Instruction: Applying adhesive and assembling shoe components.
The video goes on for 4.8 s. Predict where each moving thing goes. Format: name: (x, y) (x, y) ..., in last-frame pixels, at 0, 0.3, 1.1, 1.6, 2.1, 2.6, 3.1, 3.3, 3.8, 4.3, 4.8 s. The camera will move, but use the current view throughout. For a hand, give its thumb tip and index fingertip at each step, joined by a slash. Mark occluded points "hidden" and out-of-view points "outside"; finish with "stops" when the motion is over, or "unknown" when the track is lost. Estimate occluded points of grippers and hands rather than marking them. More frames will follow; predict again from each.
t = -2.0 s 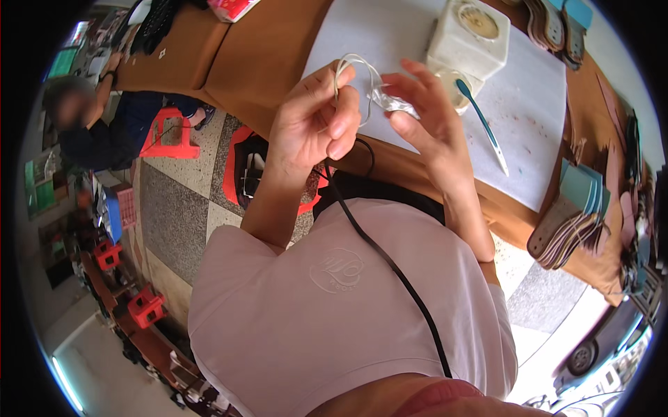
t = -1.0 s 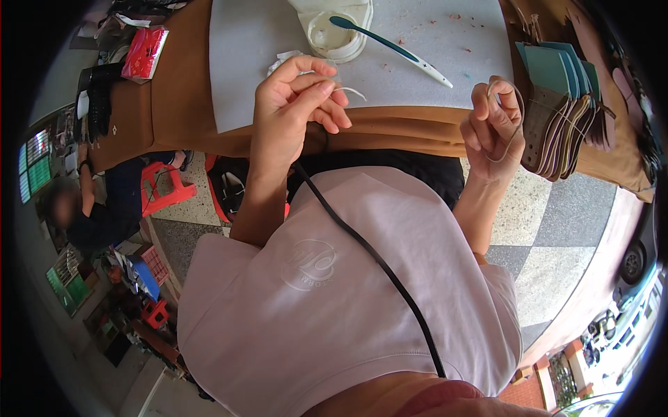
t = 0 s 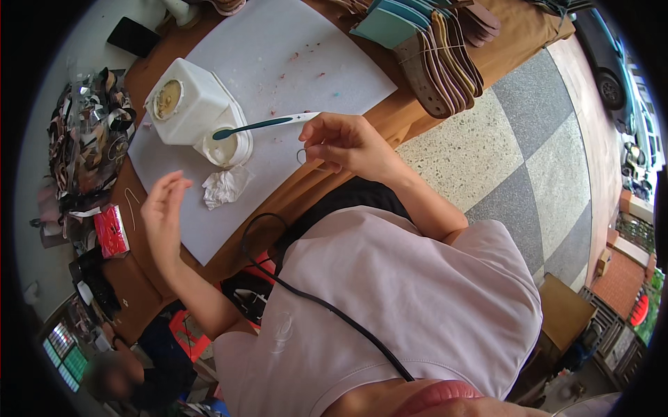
thin white string: (301, 156) (343, 182) hidden hidden (445, 100) (442, 90) (427, 49) (423, 50) (429, 51) (423, 40) (427, 46)
left hand: (179, 184)/(176, 170) (338, 154)/(352, 127) (409, 132)/(397, 125) (410, 127)/(403, 121) (412, 121)/(399, 114) (412, 118)/(405, 110) (395, 61)/(392, 58) (396, 58)/(395, 50) (400, 56)/(395, 53) (390, 54)/(390, 49) (400, 46)/(396, 48)
right hand: (311, 151)/(304, 144) (352, 137)/(344, 124) (461, 111)/(464, 115) (481, 95)/(473, 95) (478, 95)/(490, 103) (471, 65)/(478, 73) (452, 47)/(458, 52) (448, 56)/(448, 41) (421, 105)/(468, 59) (432, 91)/(467, 37) (441, 89)/(465, 54)

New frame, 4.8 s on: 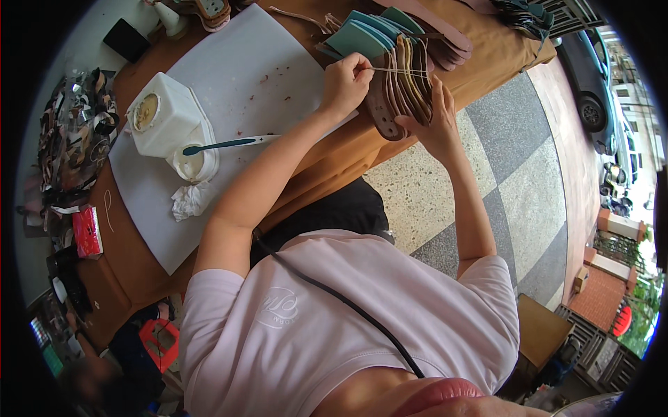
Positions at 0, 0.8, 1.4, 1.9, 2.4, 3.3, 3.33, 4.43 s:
thin white string: (397, 71) (404, 53) (405, 39) (414, 53) (401, 68) (415, 44) (416, 44) (394, 69)
left hand: (370, 71)/(367, 72) (391, 66)/(388, 46) (392, 74)/(383, 36) (404, 71)/(399, 38) outside (401, 69)/(399, 46) (403, 67)/(400, 46) outside
right hand: (407, 114)/(433, 78) (413, 47)/(414, 43) (419, 33)/(427, 32) (424, 41)/(430, 47) (420, 55)/(420, 70) (479, 33)/(440, 17) (479, 33)/(439, 17) (421, 71)/(416, 46)

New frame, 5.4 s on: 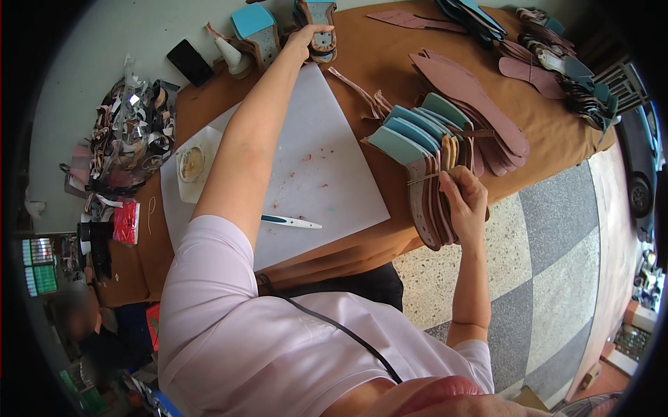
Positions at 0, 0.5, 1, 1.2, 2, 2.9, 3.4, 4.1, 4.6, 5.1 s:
thin white string: (426, 177) (432, 168) (446, 156) (456, 159) (445, 161) (441, 196) (471, 167) (474, 161) (479, 160) (483, 159)
small stack of dark insoles: (318, 29) (367, 53) (461, 124) (450, 105) (451, 103) (489, 308) (508, 249) (479, 209) (489, 214) (479, 194)
left hand: (335, 28)/(321, 31) outside (466, 101)/(464, 87) (455, 91)/(451, 79) (461, 98)/(466, 89) (485, 310)/(482, 306) (449, 165)/(451, 156) (479, 149)/(478, 149) (487, 158)/(482, 154) (469, 160)/(469, 160)
right hand: (444, 175)/(447, 186) (457, 166)/(453, 159) (473, 153)/(469, 158) (485, 152)/(478, 144) (464, 162)/(468, 152) (489, 304)/(502, 302) (502, 269)/(538, 216) (483, 228)/(490, 170) (462, 188)/(496, 150) (452, 201)/(499, 137)

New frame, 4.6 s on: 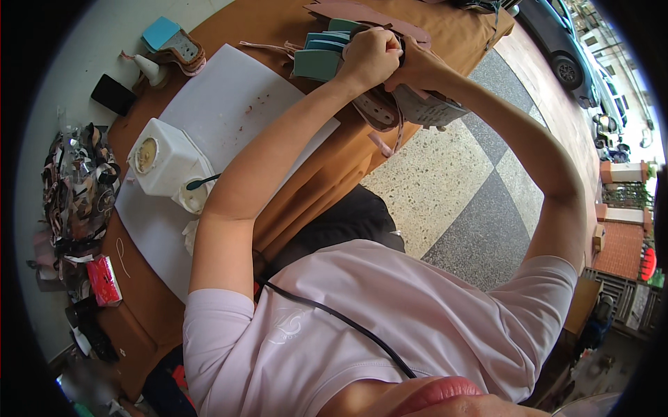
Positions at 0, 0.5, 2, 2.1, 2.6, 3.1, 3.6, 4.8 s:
thin white string: (392, 51) (395, 50) (391, 66) (391, 66) (392, 73) (404, 93) (477, 91) hidden
large stack of teal-tipped insoles: (350, 78) (350, 78) (350, 78) (356, 70) (360, 74) (356, 68) (431, 40) (461, 20)
small stack of dark insoles: (423, 96) (406, 82) (391, 57) (391, 57) (387, 64) (392, 78) (475, 81) (480, 15)
left hand: (398, 51)/(393, 50) (385, 60)/(385, 60) (356, 67)/(344, 62) (359, 68)/(347, 75) (356, 66)/(358, 80) (365, 81)/(354, 75) (456, 67)/(433, 50) (212, 132)/(195, 117)
right hand: (390, 87)/(405, 51) (387, 102)/(402, 37) (452, 43)/(446, 30) (462, 39)/(439, 49) (405, 56)/(392, 60) (410, 85)/(389, 80) (443, 110)/(428, 91) (477, 24)/(471, 15)

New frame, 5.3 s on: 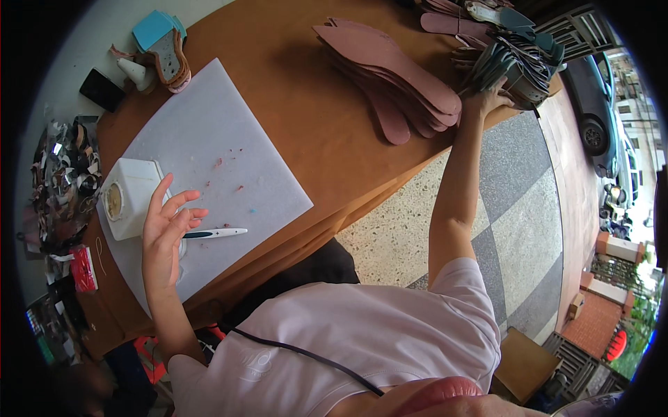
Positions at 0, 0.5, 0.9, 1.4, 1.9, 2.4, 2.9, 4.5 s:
large stack of teal-tipped insoles: (501, 68) (488, 64) (499, 56) (502, 71) stops
stack of pink sole cutouts: (391, 75) (391, 75) (391, 75) (391, 75) (386, 69) (377, 71) (354, 79) (367, 62)
left hand: (184, 212)/(175, 176) (199, 265)/(187, 224) (183, 301)/(169, 266) (161, 320)/(150, 293) (153, 314)/(147, 296) (147, 304)/(141, 287) (148, 301)/(144, 292) (145, 294)/(145, 288)
right hand: (501, 82)/(504, 93) (497, 76)/(503, 92) (506, 53)/(502, 61) (411, 36)/(422, 23) (388, 56)/(390, 49) (381, 74)/(392, 65) (355, 82)/(386, 57) (380, 42)/(399, 18)

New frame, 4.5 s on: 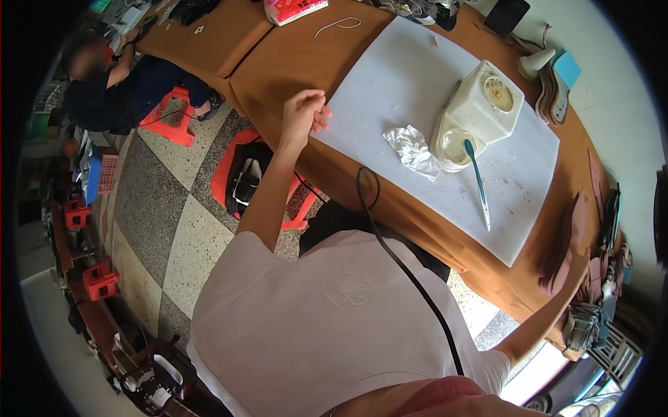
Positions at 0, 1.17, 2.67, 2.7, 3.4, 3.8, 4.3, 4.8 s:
thin white string: (340, 25) (326, 90) (413, 218) (406, 213) (374, 181) (400, 200) (402, 190) (399, 203)
left hand: (322, 95)/(324, 92) (303, 60)/(320, 56) (428, 184)/(427, 194) (425, 177)/(426, 188) (353, 132)/(366, 137) (411, 164)/(418, 170) (392, 140)/(401, 147) (413, 177)/(416, 179)
right hand: (573, 242)/(588, 245) (528, 241)/(534, 245) (423, 206)/(431, 188) (413, 207)/(421, 187) (441, 213)/(442, 211) (421, 218)/(432, 199) (427, 215)/(426, 211) (440, 216)/(443, 211)

